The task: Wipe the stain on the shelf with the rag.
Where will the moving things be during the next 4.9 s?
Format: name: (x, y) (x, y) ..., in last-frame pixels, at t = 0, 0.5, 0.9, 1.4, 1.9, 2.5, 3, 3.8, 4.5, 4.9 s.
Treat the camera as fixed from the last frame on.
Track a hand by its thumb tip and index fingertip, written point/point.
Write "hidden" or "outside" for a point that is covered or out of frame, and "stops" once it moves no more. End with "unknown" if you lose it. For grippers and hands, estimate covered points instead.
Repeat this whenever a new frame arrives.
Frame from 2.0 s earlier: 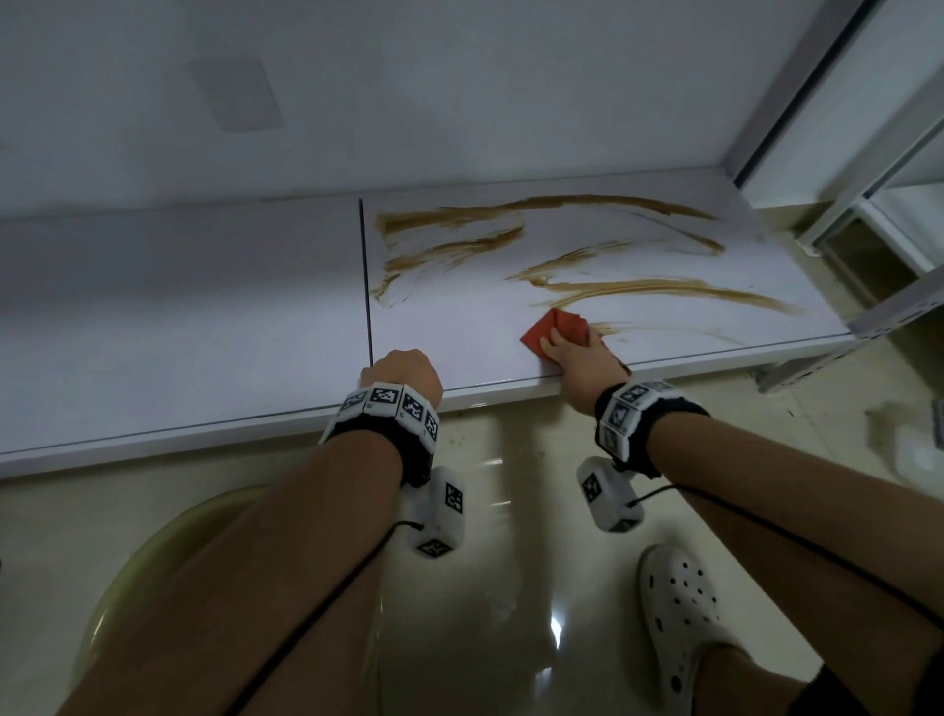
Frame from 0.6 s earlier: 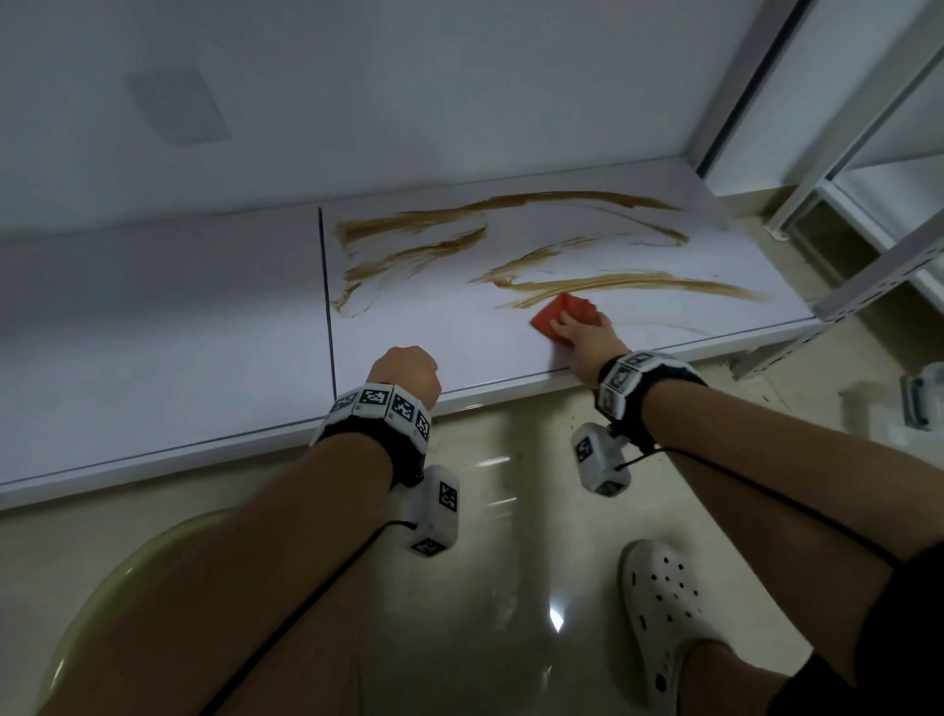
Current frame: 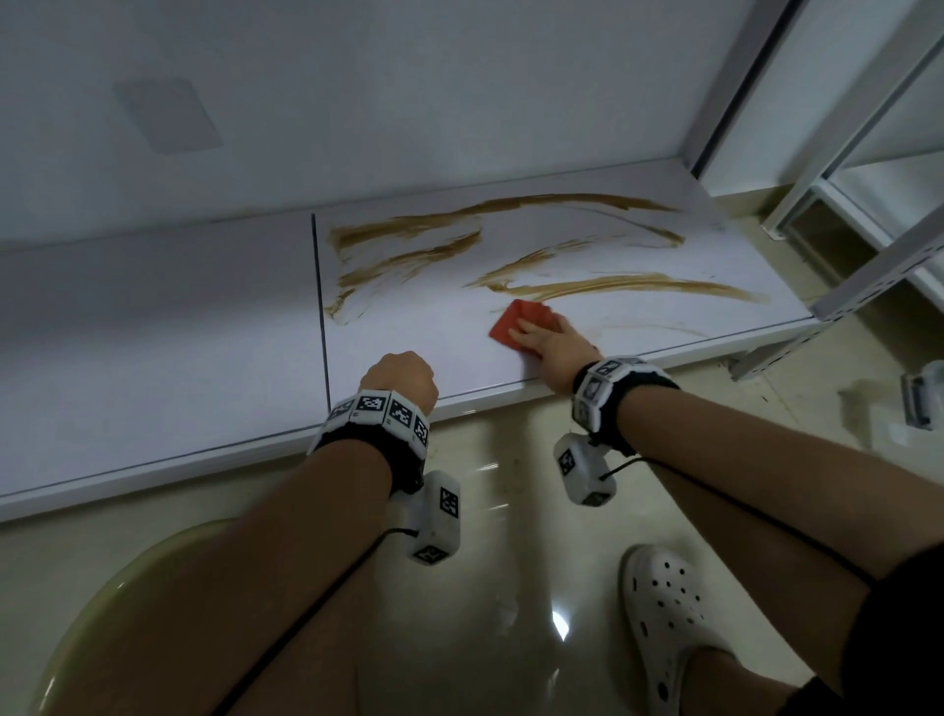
red rag: (521, 322) (495, 342) (602, 320) (595, 315) (609, 314) (530, 328) (432, 316) (394, 300) (378, 302) (335, 348)
left hand: (411, 389)/(428, 400) (416, 382)/(421, 398) (447, 373)/(454, 379) (454, 376)/(457, 386) (437, 372)/(450, 367) (423, 370)/(451, 350) (333, 378)/(357, 371) (289, 388)/(306, 376) (291, 388)/(306, 379) (266, 387)/(292, 370)
right hand: (540, 365)/(506, 326) (490, 367)/(485, 347) (598, 339)/(590, 316) (588, 342)/(577, 315) (604, 356)/(594, 312) (548, 359)/(516, 331) (452, 361)/(419, 325) (407, 345)/(386, 306) (400, 347)/(367, 309) (375, 378)/(320, 358)

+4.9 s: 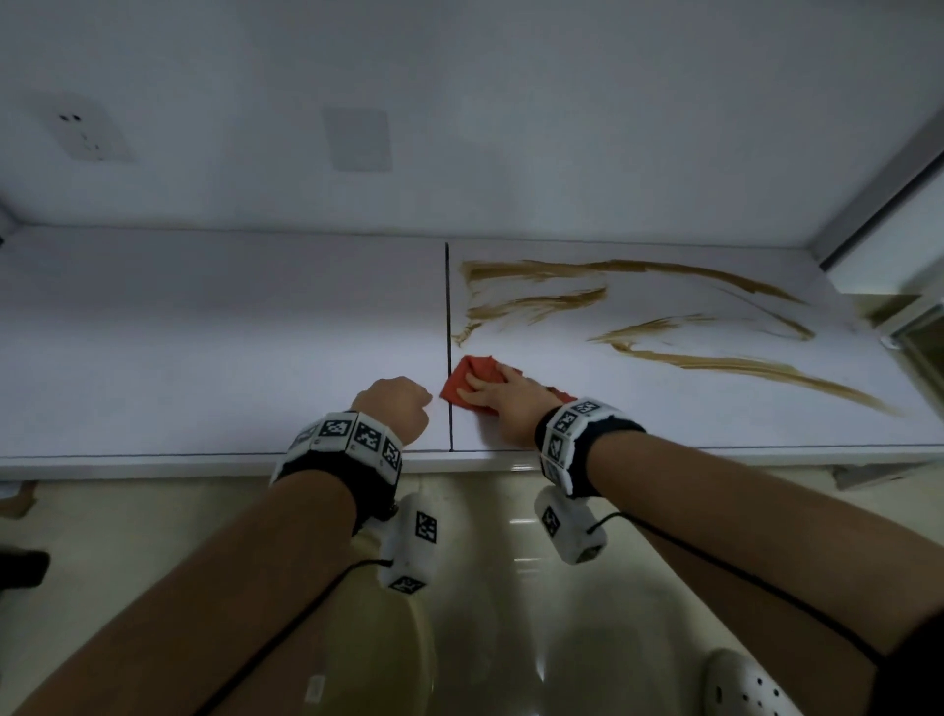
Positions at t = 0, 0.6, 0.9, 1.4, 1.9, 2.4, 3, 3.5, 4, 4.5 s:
red rag: (475, 379) (482, 330) (496, 357) (470, 351) (532, 352) (534, 322) (495, 335) (521, 358) (521, 368) (562, 379)
left hand: (408, 404)/(427, 392) (382, 408)/(386, 423) (380, 417)/(388, 422) (421, 418)/(426, 430) (443, 399)/(451, 403) (445, 400)/(453, 403) (439, 406)/(455, 411) (446, 406)/(457, 407) (451, 416)/(457, 406) (509, 382)/(501, 373)
right hand: (508, 417)/(457, 386) (493, 376)/(472, 330) (523, 405)/(483, 360) (503, 404)/(460, 356) (539, 389)/(515, 355) (543, 364)/(519, 322) (514, 375)/(481, 341) (544, 397)/(506, 363) (534, 405)/(513, 370) (616, 389)/(575, 353)

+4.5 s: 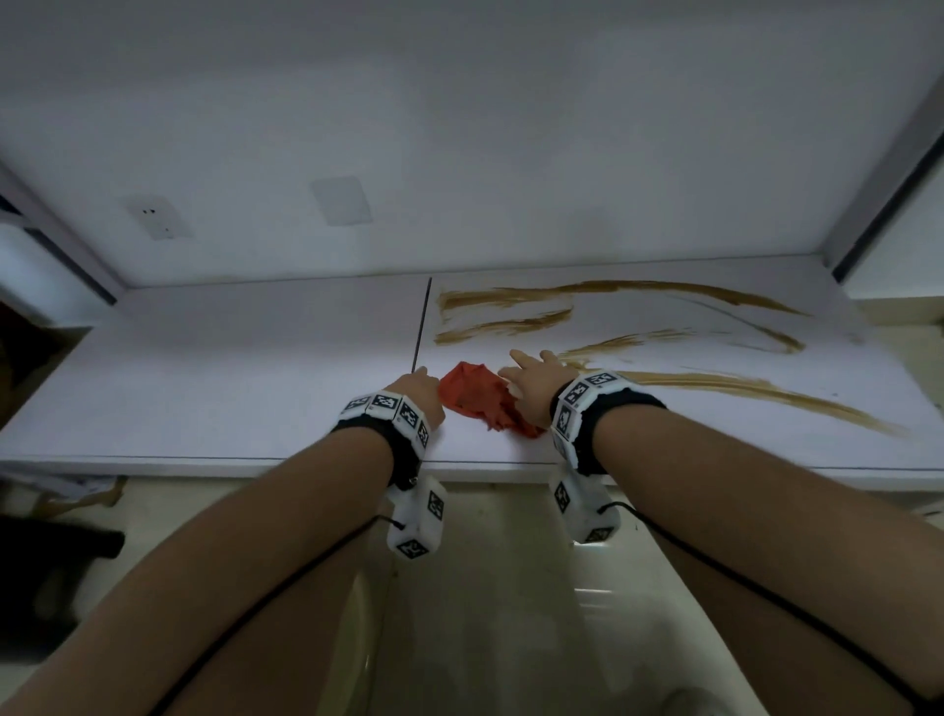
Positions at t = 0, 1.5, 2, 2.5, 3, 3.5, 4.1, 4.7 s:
red rag: (481, 396) (467, 359) (436, 353) (466, 373) (526, 350) (456, 347) (474, 371) (467, 333)
left hand: (427, 399)/(433, 392) (475, 360)/(464, 334) (439, 360)/(439, 345) (446, 378)/(469, 373) (518, 367)/(524, 354) (446, 359)/(454, 346) (419, 345)/(435, 338) (408, 347)/(426, 340)
right hand: (525, 404)/(497, 372) (545, 357)/(532, 341) (549, 364)/(534, 344) (557, 358)/(542, 339) (562, 365)/(554, 347) (564, 369)/(553, 347) (495, 351)/(497, 326) (457, 371)/(463, 329)

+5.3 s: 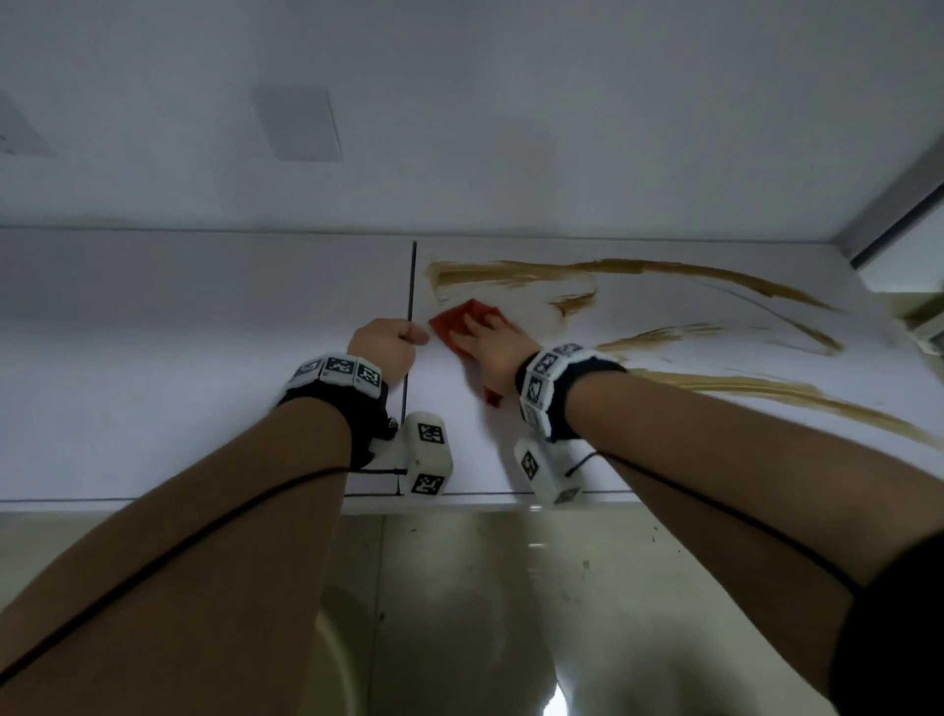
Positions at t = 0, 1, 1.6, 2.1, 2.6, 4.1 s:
red rag: (466, 329) (522, 309) (481, 320) (513, 334) (558, 297) (517, 355)
right hand: (483, 378)/(449, 326) (519, 368)/(503, 303) (496, 378)/(468, 316) (525, 376)/(503, 333) (549, 332)/(545, 293) (503, 365)/(498, 330)

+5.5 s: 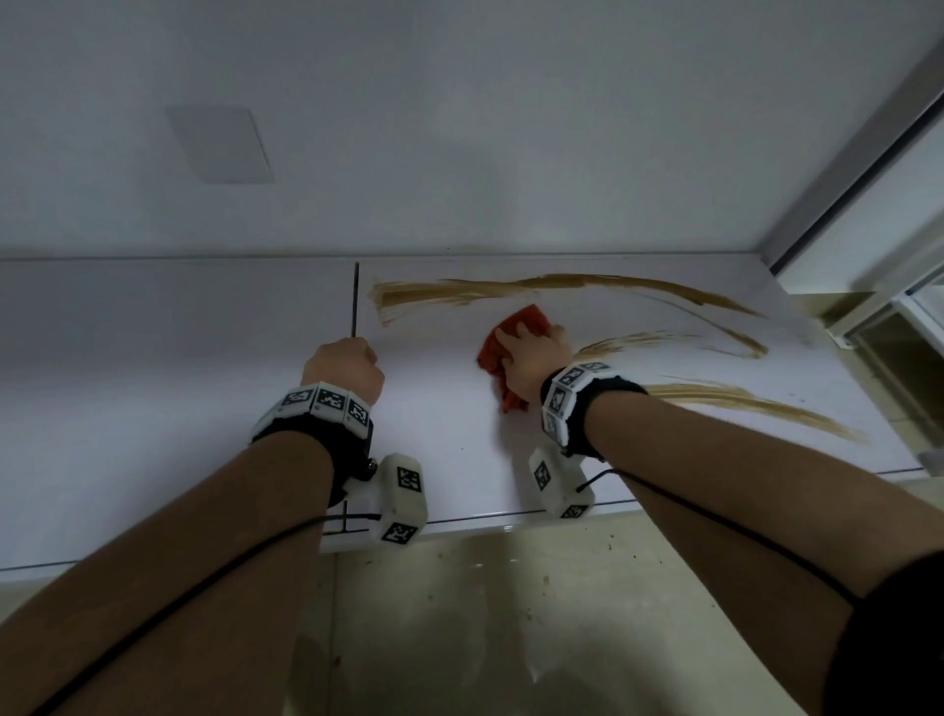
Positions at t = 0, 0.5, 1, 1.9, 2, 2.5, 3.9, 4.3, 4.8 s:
red rag: (510, 347) (426, 379) (376, 390) (406, 322) (412, 334) (381, 321) (435, 282) (381, 309) (446, 316)
left hand: (358, 371)/(366, 354) (358, 375)/(369, 352) (318, 364)/(337, 349) (312, 365)/(329, 347) (311, 364)/(327, 345) (296, 363)/(318, 343) (305, 348)/(316, 352) (308, 356)/(317, 353) (326, 356)/(333, 361)
right hand: (508, 365)/(498, 329) (432, 415)/(399, 378) (395, 438)/(347, 398) (420, 361)/(382, 317) (427, 367)/(389, 330) (388, 358)/(356, 322) (436, 326)/(416, 277) (386, 342)/(356, 309) (447, 349)/(422, 314)

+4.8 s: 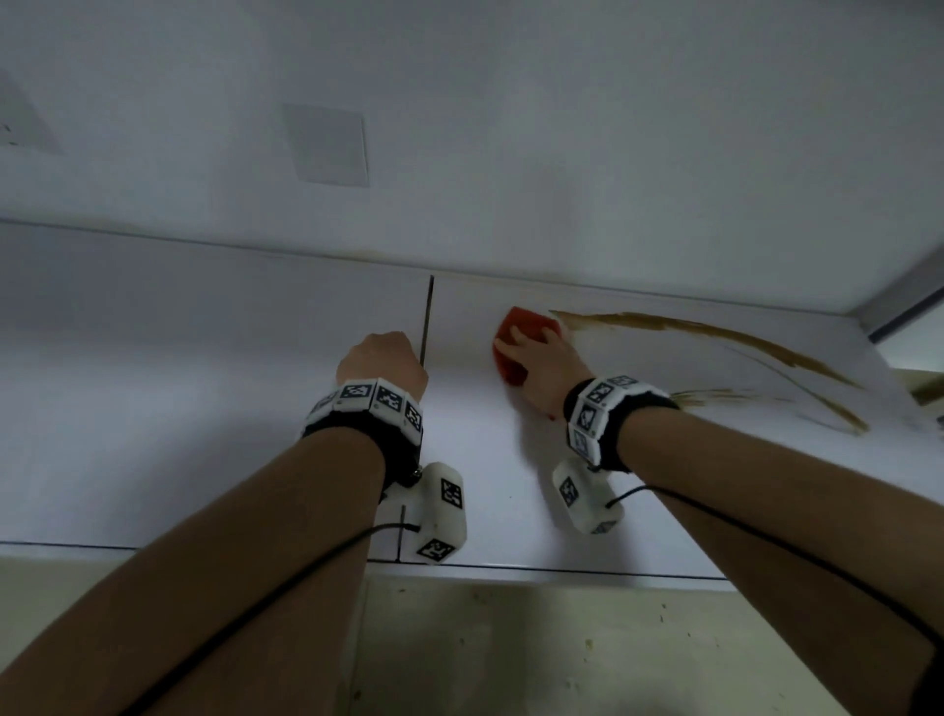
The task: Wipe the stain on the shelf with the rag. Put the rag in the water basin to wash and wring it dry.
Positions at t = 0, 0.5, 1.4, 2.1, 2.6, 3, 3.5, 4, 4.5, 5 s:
red rag: (522, 343) (520, 324) (591, 358) (595, 357) (527, 364) (523, 461) (448, 619) hidden hidden outside
left hand: (397, 368)/(401, 374) (398, 371)/(404, 360) (436, 372)/(444, 366) (434, 380)/(440, 369) (418, 395)/(428, 378) (403, 373)/(427, 350) (243, 346)/(352, 273) unknown
right hand: (519, 378)/(495, 337) (520, 353)/(493, 318) (582, 387)/(564, 349) (589, 385)/(568, 346) (526, 405)/(498, 361) (536, 518)/(498, 460) (601, 655)/(430, 587) unknown

